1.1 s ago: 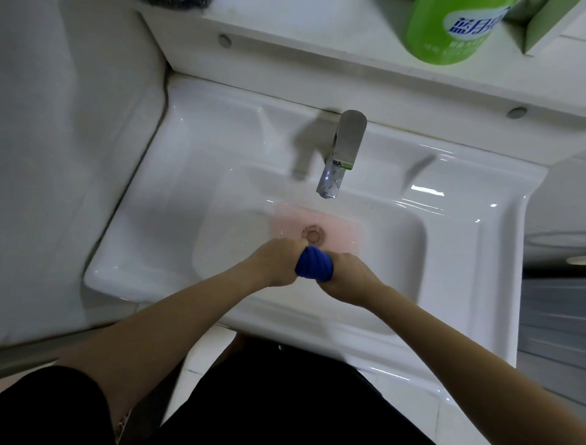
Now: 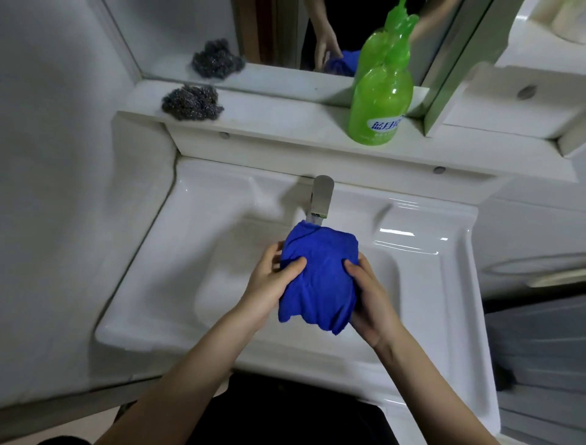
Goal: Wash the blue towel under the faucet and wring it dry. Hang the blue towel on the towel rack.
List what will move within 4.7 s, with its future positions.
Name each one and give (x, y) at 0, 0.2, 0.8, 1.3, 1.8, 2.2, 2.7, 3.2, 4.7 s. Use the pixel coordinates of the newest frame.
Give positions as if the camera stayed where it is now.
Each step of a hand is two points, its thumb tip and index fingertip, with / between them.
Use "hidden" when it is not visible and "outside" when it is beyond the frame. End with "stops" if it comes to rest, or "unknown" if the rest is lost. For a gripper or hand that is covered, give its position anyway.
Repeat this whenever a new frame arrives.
blue towel: (318, 275) (325, 278) (316, 279) (318, 278) (298, 274) (342, 320) outside outside outside
left hand: (305, 257)/(296, 244) (327, 273)/(318, 253) (303, 262)/(315, 252) (306, 245)/(318, 238) (290, 212)/(305, 203) (257, 274)/(265, 269) (229, 378)/(239, 372) outside (571, 372)/outside
right hand: (343, 260)/(334, 250) (338, 262)/(328, 254) (330, 272)/(334, 247) (337, 278)/(353, 238) (326, 259)/(325, 260) (353, 303)/(347, 302) outside outside outside

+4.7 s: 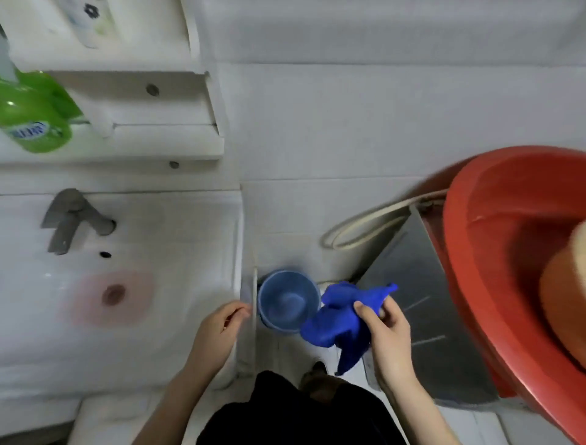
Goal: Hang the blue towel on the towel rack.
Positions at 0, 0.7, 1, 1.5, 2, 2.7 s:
blue towel: (343, 323) (396, 156) outside outside (386, 18) outside
left hand: (246, 312)/(257, 313) (331, 104)/(340, 94) unknown
right hand: (357, 306)/(360, 305) (466, 76)/(447, 87) outside outside outside outside

